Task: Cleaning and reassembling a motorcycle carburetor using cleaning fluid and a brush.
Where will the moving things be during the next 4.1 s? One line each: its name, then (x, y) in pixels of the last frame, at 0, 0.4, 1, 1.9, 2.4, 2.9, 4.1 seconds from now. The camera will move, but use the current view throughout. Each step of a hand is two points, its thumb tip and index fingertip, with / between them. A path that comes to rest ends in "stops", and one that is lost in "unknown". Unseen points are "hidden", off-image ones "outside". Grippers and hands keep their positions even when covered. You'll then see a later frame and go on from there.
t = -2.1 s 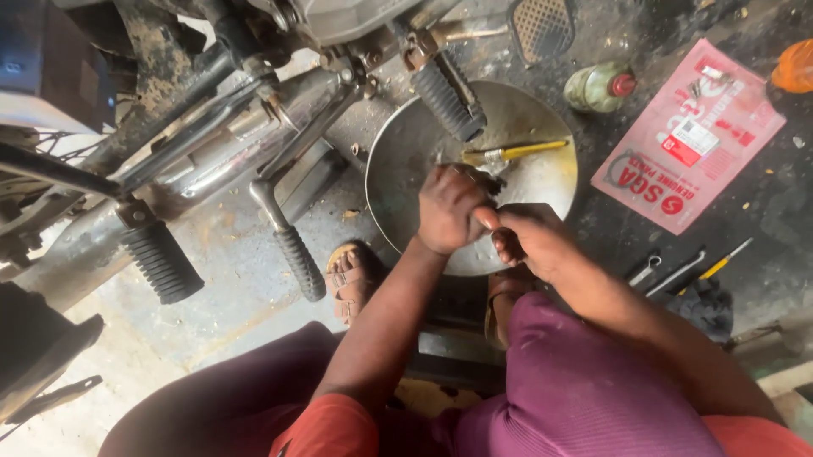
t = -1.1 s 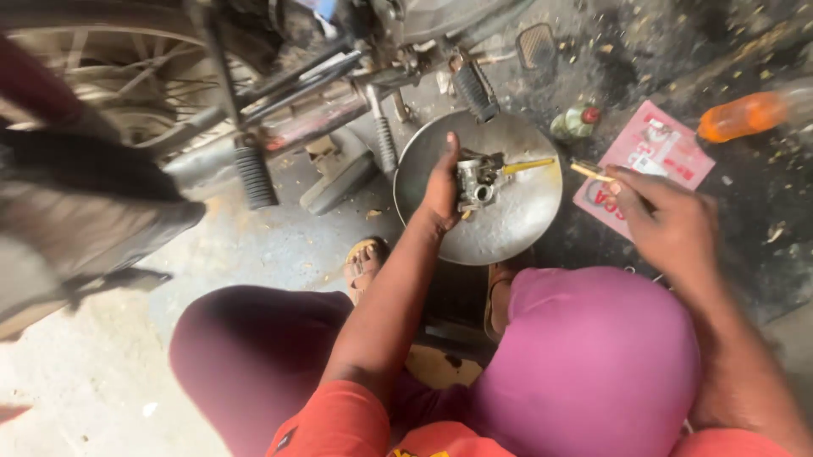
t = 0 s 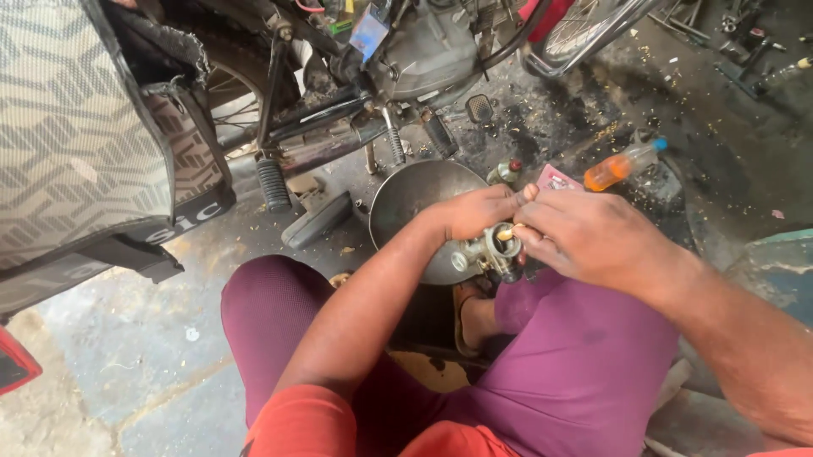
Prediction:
metal carburetor body: (493, 251) (479, 272) (466, 261) (485, 252) (486, 235) (492, 232) (509, 209)
small tan cleaning brush: (509, 234) (497, 248) (486, 251) (502, 236) (519, 216) (512, 223) (520, 208)
left hand: (535, 191)/(524, 229) (526, 265)/(541, 270) (504, 257)/(518, 257) (517, 224)/(528, 216) (524, 205)/(528, 205) (527, 198)/(533, 195) (516, 172)/(528, 158)
right hand: (526, 234)/(530, 218) (515, 243)/(512, 227) (506, 249)/(504, 232) (516, 236)/(519, 222) (528, 225)/(530, 214) (536, 226)/(540, 210) (532, 210)/(541, 209)

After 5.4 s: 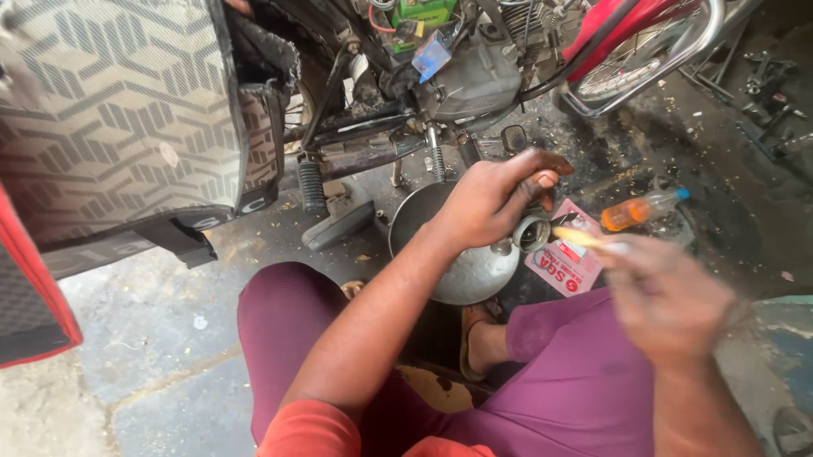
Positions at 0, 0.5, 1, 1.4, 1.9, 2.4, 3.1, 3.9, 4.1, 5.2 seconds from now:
metal carburetor body: (526, 234) (502, 247) (494, 249) (494, 266) (493, 254) (483, 236) (491, 230) (485, 178) (499, 183) (493, 184)
small tan cleaning brush: (579, 237) (522, 247) (508, 249) (501, 264) (502, 250) (515, 246) (502, 242) (538, 223) (518, 215) (522, 209)
left hand: (552, 177)/(564, 167) (542, 195)/(553, 186) (539, 199)/(552, 196) (547, 218)/(558, 218) (537, 205)/(548, 211) (530, 194)/(542, 204) (525, 193)/(536, 206) (453, 135)/(473, 143) (464, 134)/(481, 140) (458, 133)/(475, 143)
right hand: (616, 253)/(617, 240) (564, 271)/(538, 246) (545, 280)/(521, 253) (541, 285)/(518, 261) (549, 264)/(525, 246) (538, 253)/(536, 239) (545, 269)/(531, 258) (549, 240)/(555, 236) (525, 233)/(523, 224) (545, 226)/(532, 211)

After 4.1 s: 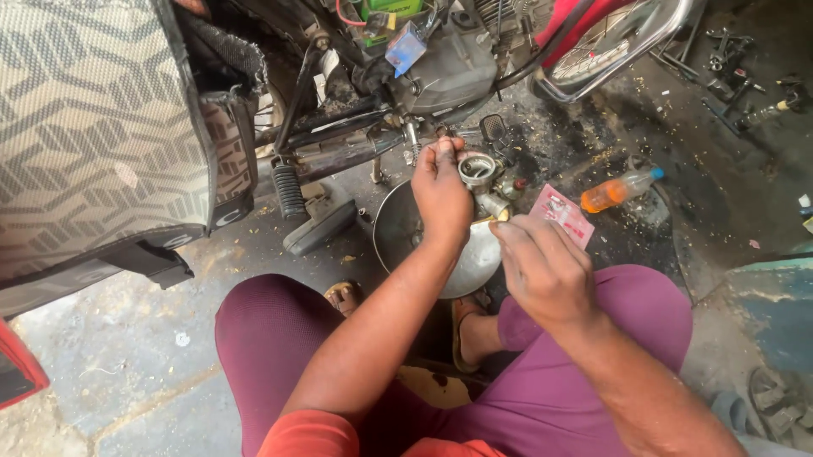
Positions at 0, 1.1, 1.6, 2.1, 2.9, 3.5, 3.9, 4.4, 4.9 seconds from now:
metal carburetor body: (481, 185) (476, 186) (479, 186) (494, 192) (480, 185) (479, 182) (478, 175) (477, 195) (453, 237)
small tan cleaning brush: (502, 217) (505, 211) (524, 213) (501, 231) (494, 214) (488, 213) (504, 215) (534, 206) (536, 246)
left hand: (443, 139)/(460, 144) (437, 139)/(454, 147) (407, 137)/(484, 154) (455, 128)/(500, 156) (447, 156)/(481, 154) (439, 158)/(476, 155) (444, 145)/(474, 143) (471, 149)/(493, 165) (439, 186)/(467, 212)
right hand: (510, 235)/(507, 225) (529, 225)/(515, 212) (554, 221)/(562, 211) (525, 238)/(530, 224) (508, 237)/(513, 231) (508, 236)/(512, 233) (530, 234)/(527, 229) (564, 216)/(553, 216) (545, 254)/(540, 242)

